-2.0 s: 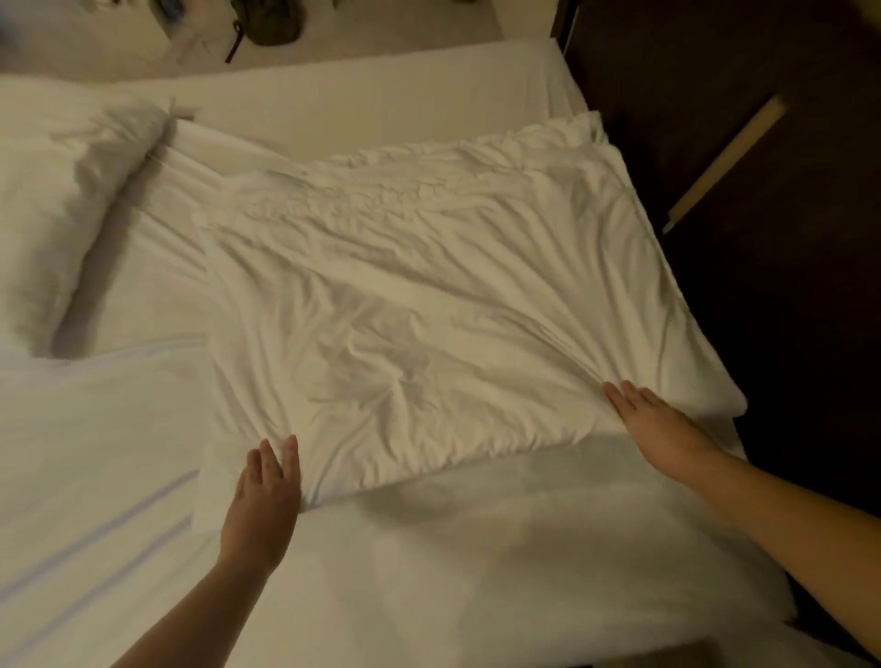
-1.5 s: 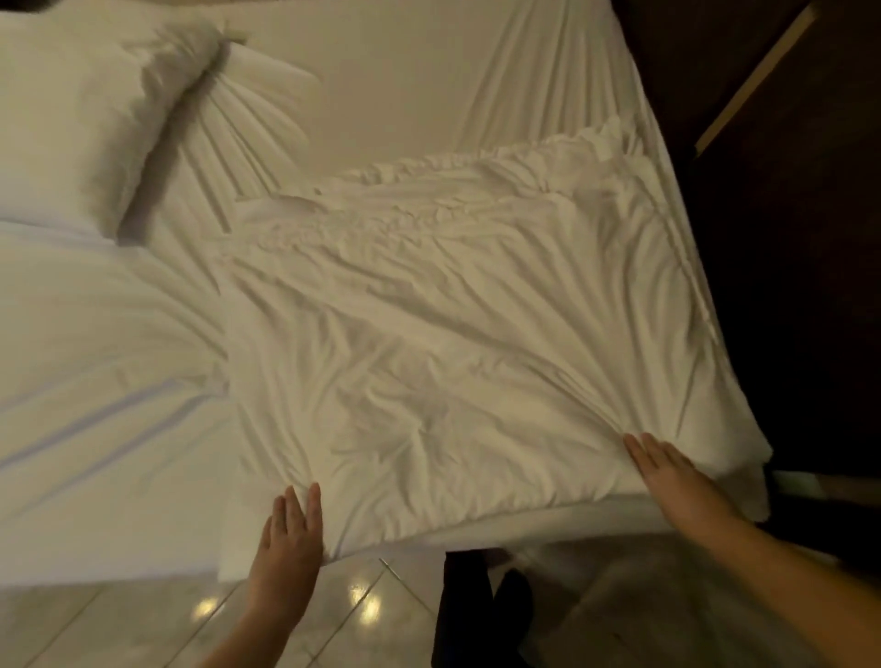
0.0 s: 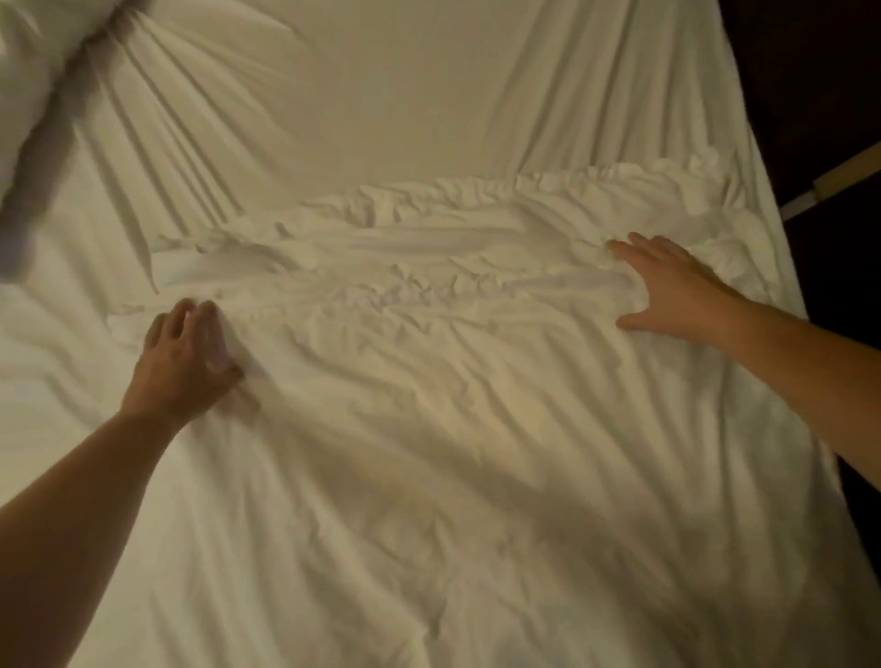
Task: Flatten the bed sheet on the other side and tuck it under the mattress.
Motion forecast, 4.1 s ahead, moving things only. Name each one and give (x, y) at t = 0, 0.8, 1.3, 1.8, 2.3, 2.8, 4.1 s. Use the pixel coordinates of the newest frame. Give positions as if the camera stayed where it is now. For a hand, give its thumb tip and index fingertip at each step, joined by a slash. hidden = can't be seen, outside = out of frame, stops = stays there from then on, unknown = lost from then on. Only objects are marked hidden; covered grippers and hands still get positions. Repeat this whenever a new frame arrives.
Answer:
folded white blanket: (461, 455) (473, 421) (474, 421) (471, 374) (489, 389) (489, 389) (388, 456)
left hand: (239, 385)/(203, 314) (190, 360)/(144, 347) (160, 373)/(143, 359) (169, 229)/(112, 193) (199, 348)/(167, 333) (193, 381)/(166, 380) (182, 337)/(176, 327)
right hand: (616, 326)/(616, 241) (658, 315)/(663, 285) (717, 292)/(725, 275) (694, 148)/(720, 79) (566, 312)/(594, 267) (487, 421)/(520, 375) outside/(192, 612)

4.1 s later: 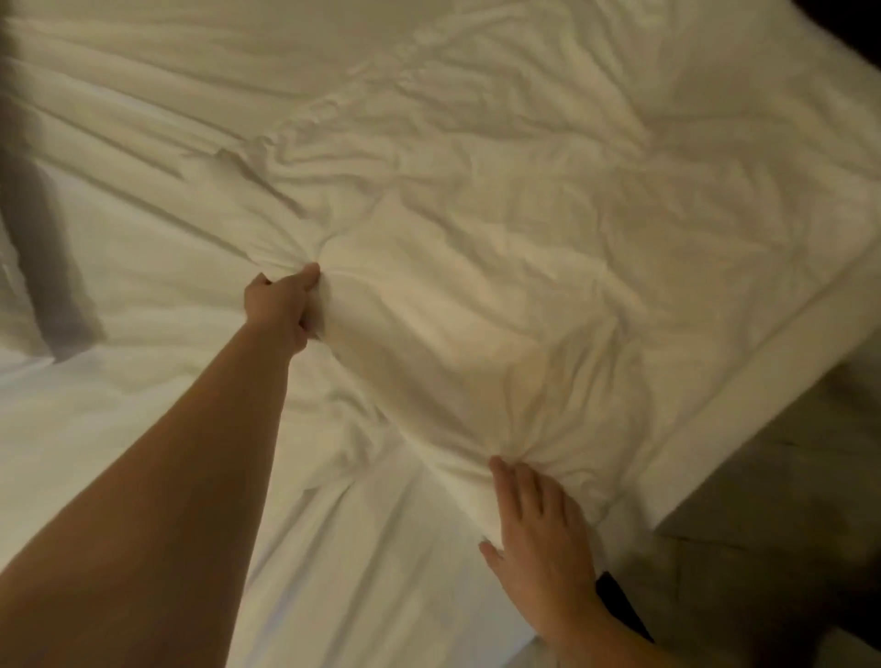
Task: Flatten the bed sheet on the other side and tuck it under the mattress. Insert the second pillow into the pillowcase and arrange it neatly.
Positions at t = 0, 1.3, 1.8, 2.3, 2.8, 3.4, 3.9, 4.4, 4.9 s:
folded white blanket: (578, 234) (509, 284) (196, 497) (129, 489) outside outside stops
white pillow: (14, 310) (14, 310) (14, 310) (14, 310) (14, 310) (14, 310) outside outside outside
left hand: (322, 265)/(304, 266) (175, 248)/(154, 244) outside outside outside outside outside outside outside
right hand: (482, 562)/(502, 468) (443, 602)/(419, 537) outside outside outside outside outside outside outside

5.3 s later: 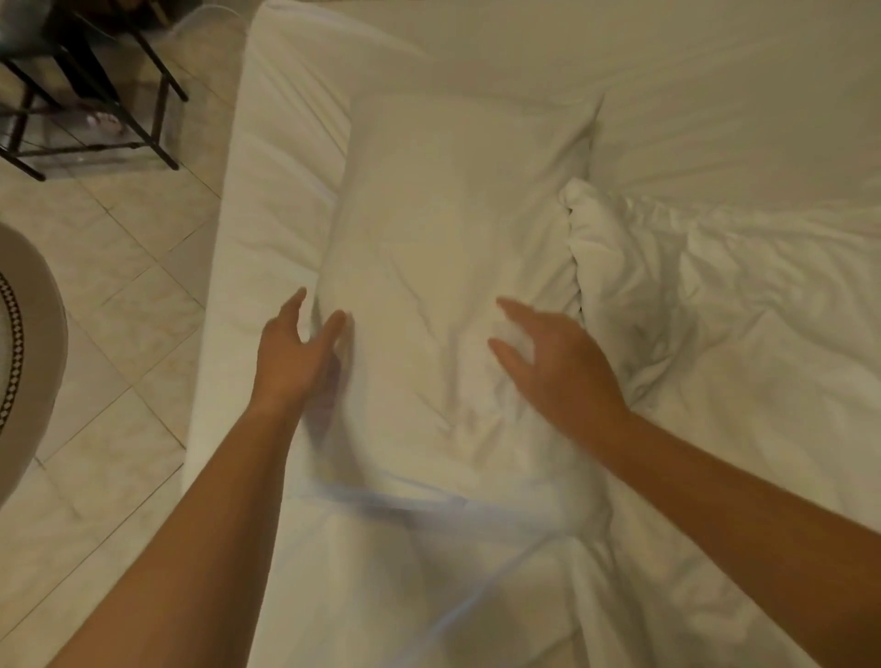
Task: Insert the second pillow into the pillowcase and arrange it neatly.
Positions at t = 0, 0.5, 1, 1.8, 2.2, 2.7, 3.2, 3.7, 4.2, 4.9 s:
white pillow: (454, 303) (464, 308) (449, 320) (434, 393) outside outside outside outside outside outside
left hand: (343, 310)/(303, 288) (384, 275)/(337, 255) (339, 291)/(313, 277) (298, 375)/(225, 306) unknown
right hand: (496, 343)/(504, 300) (514, 273)/(550, 254) (475, 275)/(541, 237) (560, 326)/(559, 237) outside unknown

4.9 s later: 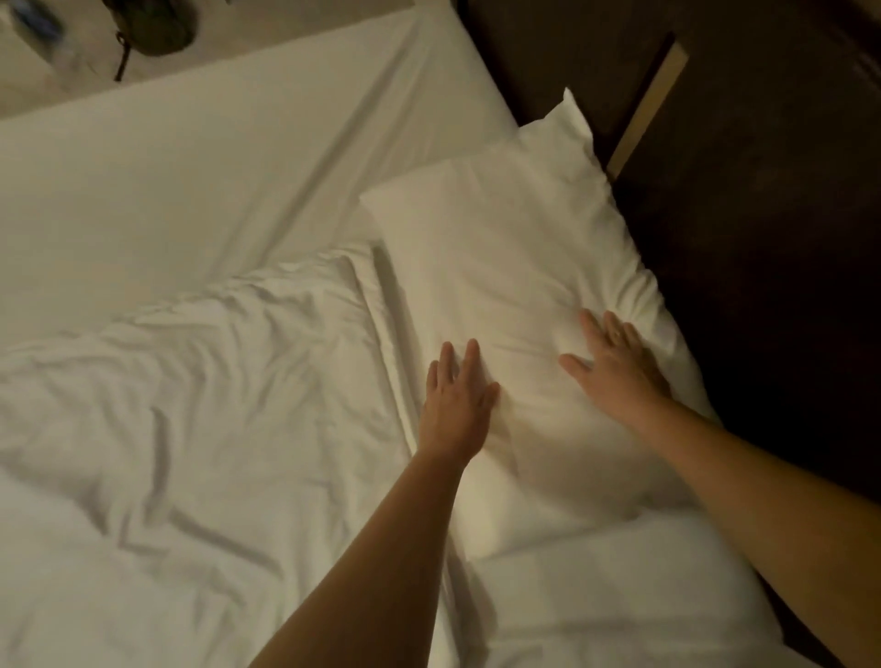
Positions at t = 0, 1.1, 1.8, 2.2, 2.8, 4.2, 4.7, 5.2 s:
folded white blanket: (193, 475) (193, 475) (193, 475) (72, 561) (57, 562) (58, 581) (17, 592) (35, 635)
left hand: (494, 382)/(469, 341) outside outside outside outside outside outside outside
right hand: (565, 356)/(588, 315) (242, 639)/(279, 578) outside outside outside outside outside outside

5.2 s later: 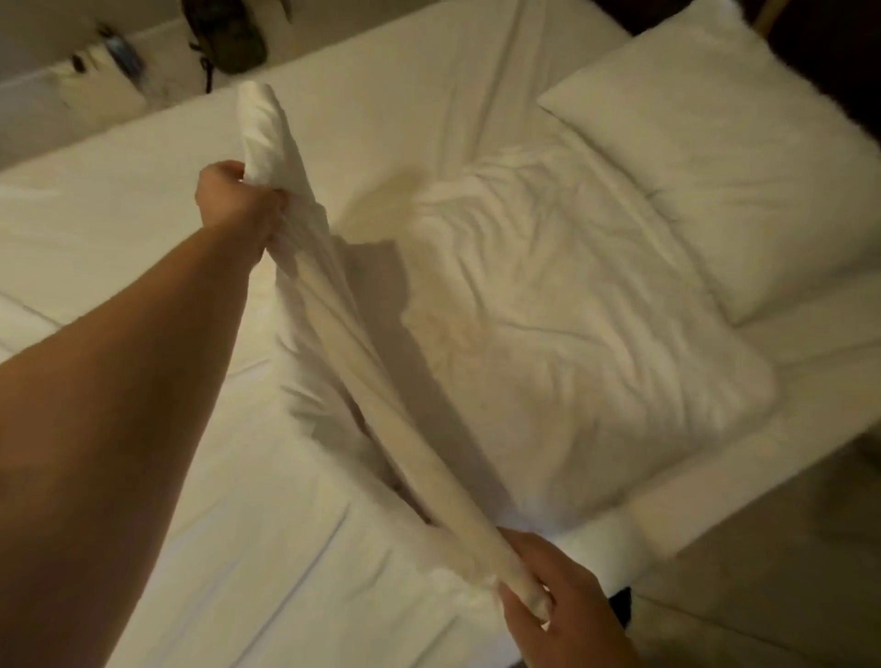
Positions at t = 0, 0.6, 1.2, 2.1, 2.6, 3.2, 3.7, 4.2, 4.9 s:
folded white blanket: (482, 365) (599, 314) (642, 297) (625, 292) (600, 285) (596, 269) (583, 270) stops
left hand: (284, 199)/(266, 182) (563, 106)/(553, 84) (630, 136)/(616, 122) (635, 161)/(588, 159) (580, 133)/(566, 136) (638, 111)/(614, 91) (635, 188)/(610, 170) (556, 240)/(526, 222) (604, 254)/(571, 235)
right hand: (499, 590)/(478, 541) (807, 369)/(802, 333) (805, 365)/(793, 340) (767, 326)/(765, 327) (761, 316)/(758, 327) (769, 316)/(772, 310) (718, 345)/(726, 315) (727, 344)/(727, 315) (695, 190)/(704, 149)

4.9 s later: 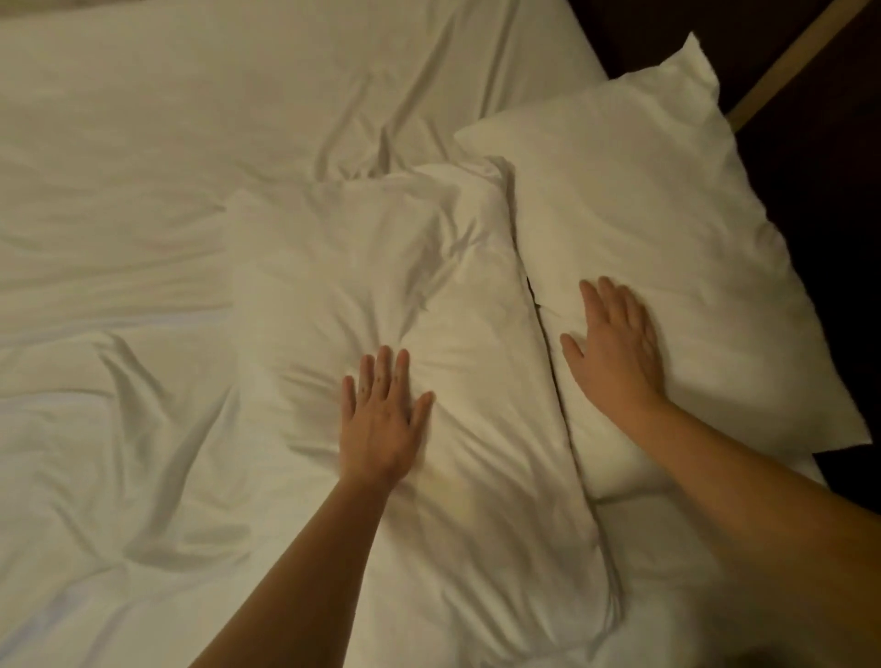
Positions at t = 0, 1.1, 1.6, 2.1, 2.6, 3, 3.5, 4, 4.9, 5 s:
folded white blanket: (413, 399) (413, 399) (413, 399) (413, 399) (413, 399) (404, 379) (411, 379) (406, 384) (596, 285) (607, 273)
white pillow: (661, 275) (764, 257) (792, 229) (741, 263) (760, 253) (807, 228) (832, 223) (838, 229) (834, 219) (828, 218)
left hand: (427, 393)/(399, 351) (553, 367)/(490, 339) (546, 374)/(488, 340) (569, 352)/(507, 310) (544, 338)/(493, 312) (534, 345)/(491, 319) (538, 344)/(497, 329) (508, 327)/(491, 334) (672, 207)/(657, 192) (675, 192)/(668, 180)
right hand: (567, 338)/(593, 286) (851, 209)/outside (866, 204)/(840, 136) (739, 218)/(753, 131) (739, 223)/(677, 212) (769, 209)/(752, 146) (797, 213)/(784, 146) (813, 212)/(792, 145) (823, 198)/(811, 123) (820, 197)/(809, 120)

